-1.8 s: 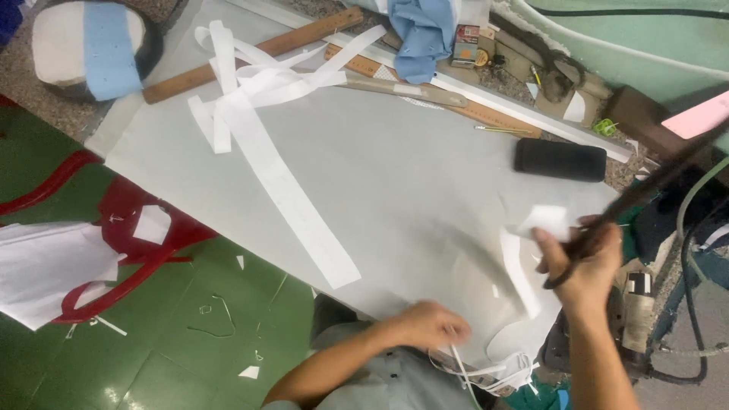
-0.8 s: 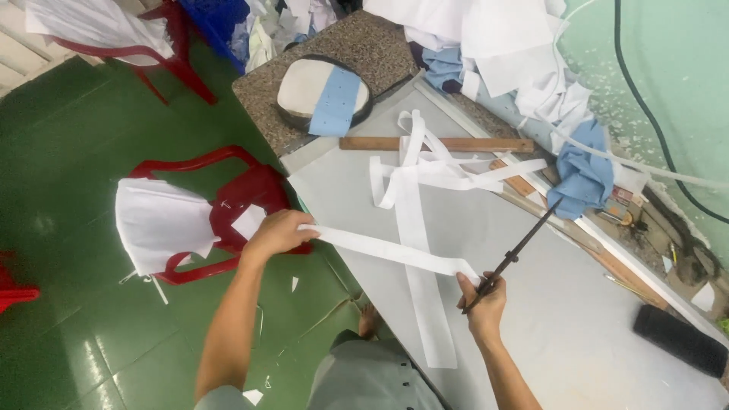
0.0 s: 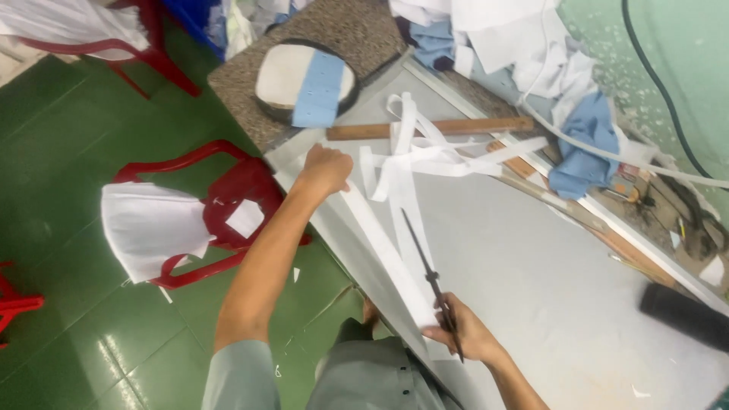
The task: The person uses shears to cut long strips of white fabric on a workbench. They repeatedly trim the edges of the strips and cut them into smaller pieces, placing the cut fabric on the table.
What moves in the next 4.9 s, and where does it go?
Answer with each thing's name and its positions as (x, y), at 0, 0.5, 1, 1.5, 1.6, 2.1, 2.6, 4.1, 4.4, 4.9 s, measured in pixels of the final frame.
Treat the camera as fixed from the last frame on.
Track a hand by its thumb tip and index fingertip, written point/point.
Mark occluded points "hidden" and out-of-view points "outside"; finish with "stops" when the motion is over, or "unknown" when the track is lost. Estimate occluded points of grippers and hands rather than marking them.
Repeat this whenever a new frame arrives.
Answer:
large dark shears: (433, 277) (530, 306) (536, 311) (539, 312) (539, 312) (540, 311) (532, 314) outside outside outside
narrow white fabric strip: (385, 251) (447, 241) (441, 225) (461, 281) (463, 282) (463, 282) (464, 283) (468, 292) (472, 304) (470, 306)
wide white fabric strip: (412, 245) (412, 245) (412, 245) (412, 245) (412, 245) (416, 252) (436, 284) stops
left hand: (346, 190)/(334, 184) (436, 206)/(443, 179) (513, 396)/(515, 363) (518, 394)/(505, 346) (475, 322)/(467, 289) (428, 212)/(413, 187) (503, 388)/(484, 347) (483, 401)/(488, 399) (492, 400)/(495, 405) (493, 397)/(495, 402)
right hand: (423, 329)/(434, 316) (517, 339)/(525, 343) (527, 343)/(535, 340) (528, 345)/(537, 343) (529, 345)/(537, 343) (527, 341)/(539, 343) (525, 351)/(538, 343) outside outside outside

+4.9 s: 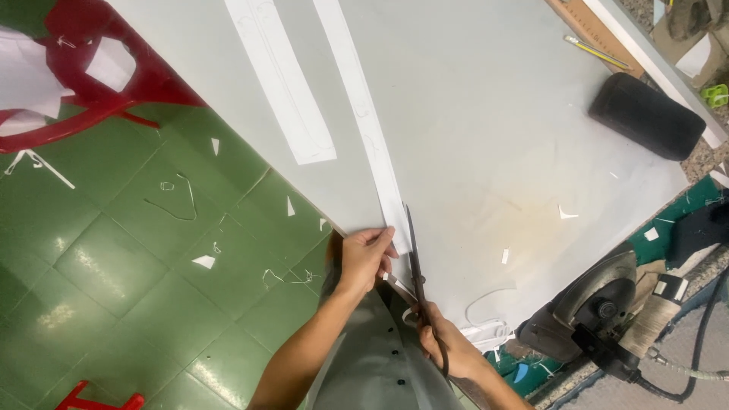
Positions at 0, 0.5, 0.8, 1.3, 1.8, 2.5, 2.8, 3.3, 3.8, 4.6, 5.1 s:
large dark shears: (418, 281) (418, 280) (420, 280) (422, 279) (413, 248) (411, 247) (411, 248) (411, 235) (402, 210) (404, 202) (395, 186)
narrow white fabric strip: (368, 123) (370, 126) (371, 128) (370, 128) (367, 115) (360, 102) (359, 101) (357, 95) (356, 88) stops
left hand: (393, 230)/(397, 236) (393, 231)/(397, 237) (393, 230)/(398, 238) (392, 230)/(397, 237) (392, 231)/(397, 241) (377, 167)/(366, 128) (378, 166)/(367, 125) (375, 164)/(368, 126) (375, 165)/(368, 127) (376, 164)/(365, 124) (353, 89)/(338, 47)
right hand: (420, 327)/(409, 309) (422, 324)/(412, 320) (422, 322)/(415, 320) (424, 323)/(419, 321) (415, 289)/(410, 285) (413, 289)/(407, 279) (412, 288)/(408, 289) (411, 276)/(408, 276) (400, 250)/(400, 251) (406, 238)/(405, 245) (394, 222)/(394, 229)

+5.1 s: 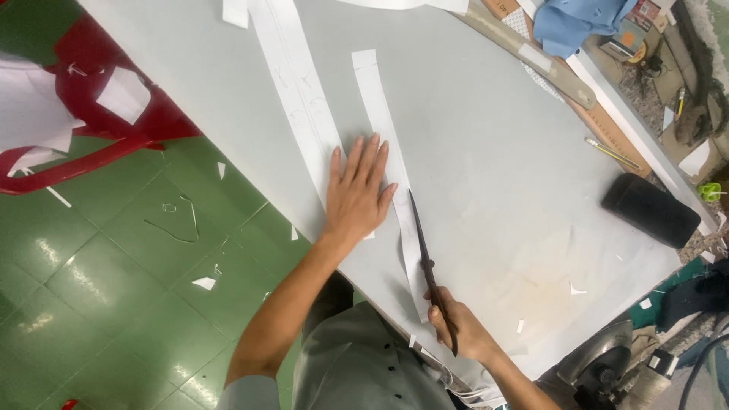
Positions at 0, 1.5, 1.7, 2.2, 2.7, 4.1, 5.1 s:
large dark shears: (427, 265) (418, 225) (418, 224) (415, 209) (427, 253) (413, 220) (404, 186)
narrow white fabric strip: (400, 184) (395, 178) (394, 177) (395, 180) (403, 216) (390, 186) (384, 184)
left hand: (397, 183)/(385, 144) (396, 182)/(386, 142) (397, 181)/(387, 141) (395, 182)/(385, 143) (377, 173)/(362, 135) (373, 142)/(367, 105) (372, 141)/(364, 101)
right hand: (430, 307)/(423, 303) (417, 262)/(415, 265) (419, 263)/(416, 267) (415, 242)/(413, 252) (433, 293)/(427, 296) (417, 257)/(412, 259) (404, 221)/(404, 228)

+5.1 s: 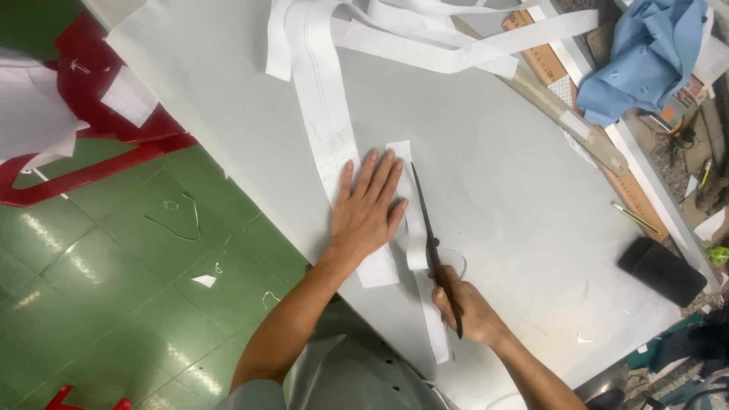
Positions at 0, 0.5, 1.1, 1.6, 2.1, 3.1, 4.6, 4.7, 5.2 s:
large dark shears: (433, 244) (432, 242) (428, 218) (525, 243) (522, 249) (529, 245) (572, 260) (574, 266) (477, 361)
narrow white fabric strip: (417, 247) (417, 246) (419, 256) (438, 281) (432, 226) stops
wide white fabric strip: (337, 162) (337, 162) (337, 162) (337, 162) (348, 182) (392, 238) (385, 228) stops
long thin white fabric trimming: (464, 264) (464, 264) (464, 264) (464, 264) (464, 264) (464, 264) (444, 265) (416, 314) (235, 306)
left hand: (407, 201)/(401, 160) (407, 201)/(399, 160) (405, 201)/(399, 160) (416, 211)/(397, 162) (395, 162)/(384, 136) (428, 311)/(423, 281) outside/(458, 374) outside/(412, 406) (419, 346)/(410, 306)
right hand: (435, 288)/(428, 281) (434, 286)/(431, 285) (431, 257)/(429, 264) (485, 283)/(512, 276) (493, 284)/(515, 271) (493, 282)/(519, 270) (549, 285)/(525, 271) (552, 292)/(528, 276) outside/(469, 394)

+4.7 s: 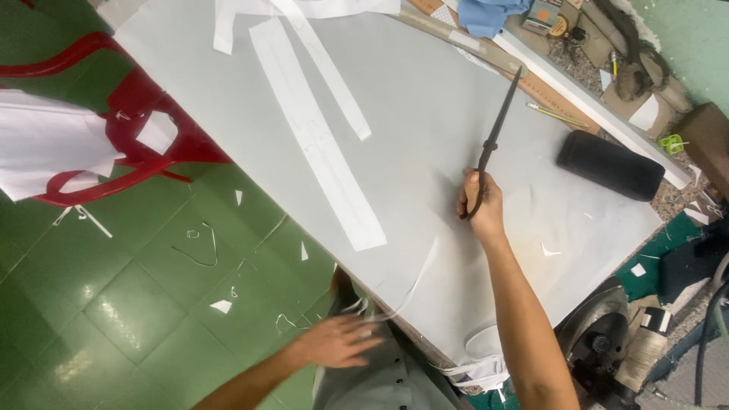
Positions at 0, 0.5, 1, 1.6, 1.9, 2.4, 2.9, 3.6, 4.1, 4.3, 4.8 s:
large dark shears: (490, 146) (433, 273) (400, 301) (384, 297) (381, 293) (382, 293) (387, 294) (393, 292) (379, 264) (385, 277) (387, 278)
wide white fabric strip: (314, 137) (314, 137) (324, 150) (332, 167) (332, 169) (332, 169) (333, 170) (335, 170) (330, 166) stops
long thin white fabric trimming: (410, 293) (239, 306) stops
left hand: (369, 367)/(381, 339) (372, 262)/(357, 221) (358, 266)/(368, 264) (360, 255)/(367, 258) (360, 255)/(368, 259) (360, 255)/(367, 259) (360, 256)/(368, 261) (360, 257)/(368, 261) (361, 259)/(366, 271) (326, 237)/(327, 238) (343, 216)/(330, 187)
right hand: (473, 170)/(462, 175) (438, 317)/(435, 316) (411, 338)/(399, 339) (388, 335)/(379, 330) (382, 330)/(377, 324) (381, 331)/(377, 327) (387, 330)/(385, 328) (394, 328)/(400, 334) (382, 300)/(385, 307) (388, 314)/(386, 312) (389, 317)/(390, 313)

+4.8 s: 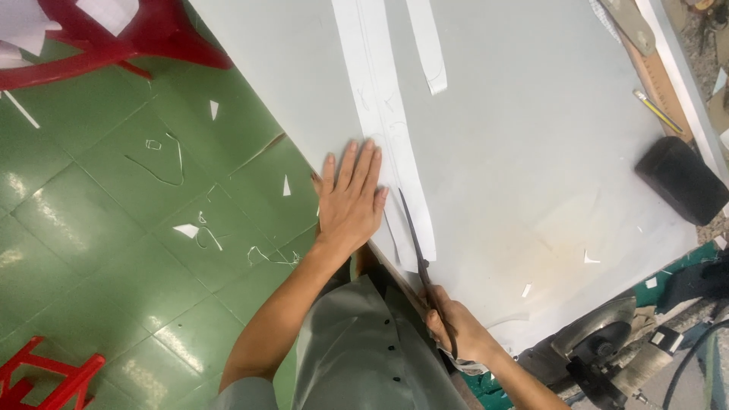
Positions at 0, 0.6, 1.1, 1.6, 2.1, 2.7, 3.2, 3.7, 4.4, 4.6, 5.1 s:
large dark shears: (423, 265) (421, 258) (412, 230) (406, 211) (405, 208) (403, 196) (394, 166) (454, 228) (433, 198) (424, 189) (421, 187)
wide white fabric strip: (383, 125) (382, 120) (383, 118) (380, 102) (378, 100) (375, 96) (376, 98) (384, 98) (378, 97) (374, 95) (373, 90)
left hand: (388, 187)/(378, 148) (387, 186)/(375, 146) (388, 187)/(376, 147) (386, 187)/(375, 147) (368, 110)/(355, 62) (367, 108)/(356, 62) (367, 110)/(356, 64) (373, 106)/(353, 56) (388, 101)/(388, 56) stops
right hand: (428, 316)/(416, 300) (432, 304)/(416, 301) (411, 279)/(408, 281) (408, 254)/(397, 250) (406, 251)/(400, 257) (410, 237)/(397, 243) (392, 208)/(391, 222) (468, 284)/(441, 270) (453, 237)/(426, 241) (433, 229)/(419, 233) (420, 227)/(415, 233)

